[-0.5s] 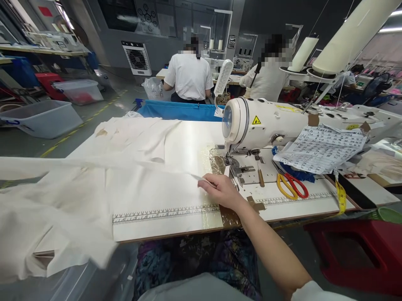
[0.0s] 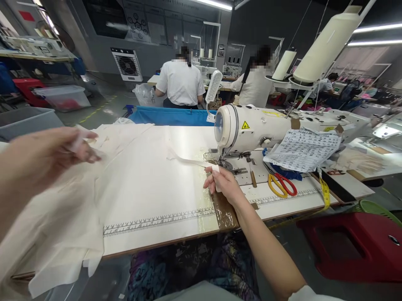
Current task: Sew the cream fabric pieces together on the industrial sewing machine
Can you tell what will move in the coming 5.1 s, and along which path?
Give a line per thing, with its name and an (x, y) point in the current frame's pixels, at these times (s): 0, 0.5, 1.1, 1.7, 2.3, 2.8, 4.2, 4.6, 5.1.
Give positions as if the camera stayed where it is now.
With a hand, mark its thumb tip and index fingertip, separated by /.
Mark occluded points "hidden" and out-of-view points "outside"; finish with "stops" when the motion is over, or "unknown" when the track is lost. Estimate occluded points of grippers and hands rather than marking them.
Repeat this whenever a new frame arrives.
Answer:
large cream fabric piece: (66, 209) (81, 220) hidden hidden hidden hidden hidden hidden hidden
narrow cream elastic strip: (200, 165) (199, 165) (209, 192) (199, 154) (207, 159) (206, 161) (212, 161) (212, 162) (214, 155)
small cream fabric scrap: (85, 140) (149, 178) stops
left hand: (81, 128)/(96, 138) (131, 162)/(133, 170) (206, 201)/(198, 197) (197, 148)/(191, 148) (219, 165)/(215, 167) (214, 158)/(213, 158) (215, 155)/(215, 151) (215, 154)/(215, 152) (218, 152)/(215, 148)
right hand: (210, 168)/(204, 171) (202, 177)/(202, 185) (226, 263)/(218, 259) (233, 237)/(230, 236) (236, 236)/(234, 230) (235, 234)/(233, 224) unknown

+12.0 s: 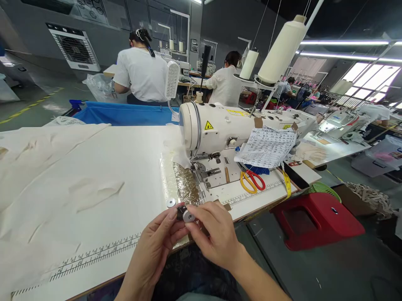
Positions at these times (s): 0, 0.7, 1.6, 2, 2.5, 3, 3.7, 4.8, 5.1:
metal bobbin case: (181, 212) (185, 212) (200, 223) (193, 224) (187, 221) (190, 225) (179, 222) (167, 230) (160, 233)
thread-wound silver bobbin: (188, 217) (186, 212) (200, 223) (193, 224) (187, 221) (190, 225) (178, 223) (167, 230) (160, 233)
left hand: (177, 210)/(182, 205) (190, 212)/(189, 206) (205, 221)/(202, 216) (199, 222)/(196, 217) (190, 221)/(188, 215) (194, 226)/(192, 219) (183, 222)/(182, 212) (171, 231)/(172, 222) (166, 232)/(165, 226)
right hand: (190, 222)/(185, 210) (195, 219)/(187, 212) (209, 190)/(206, 200) (215, 201)/(215, 210) (200, 218)/(193, 209) (193, 209)/(194, 218) (197, 226)/(197, 238) (188, 267)/(194, 278) (209, 228)/(210, 241)

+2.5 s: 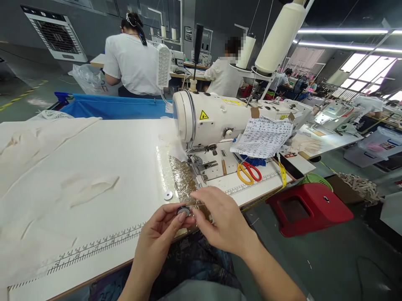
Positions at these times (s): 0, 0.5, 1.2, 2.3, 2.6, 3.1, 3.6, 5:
metal bobbin case: (183, 212) (187, 216) (175, 213) (163, 221) (157, 224) (221, 224) hidden (157, 226)
thread-wound silver bobbin: (183, 212) (187, 216) (175, 214) (163, 221) (157, 224) (221, 224) hidden (157, 226)
left hand: (187, 212)/(185, 207) (190, 216)/(189, 210) (179, 212)/(179, 204) (167, 222)/(168, 214) (162, 223)/(162, 218) (176, 221)/(181, 213) (175, 191)/(172, 182) (158, 227)/(159, 214)
right hand: (196, 208)/(189, 200) (189, 200)/(190, 209) (193, 217)/(194, 228) (184, 255)/(191, 264) (206, 218)/(206, 230) (242, 184)/(240, 199) (166, 162)/(176, 173) (221, 206)/(210, 191)

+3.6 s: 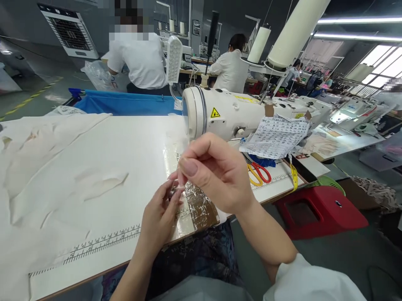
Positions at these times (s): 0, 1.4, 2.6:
left hand: (183, 190)/(179, 181) (167, 226)/(167, 212) (158, 218)/(160, 218)
right hand: (181, 164)/(190, 176) (232, 210)/(222, 194) (195, 225)/(189, 231)

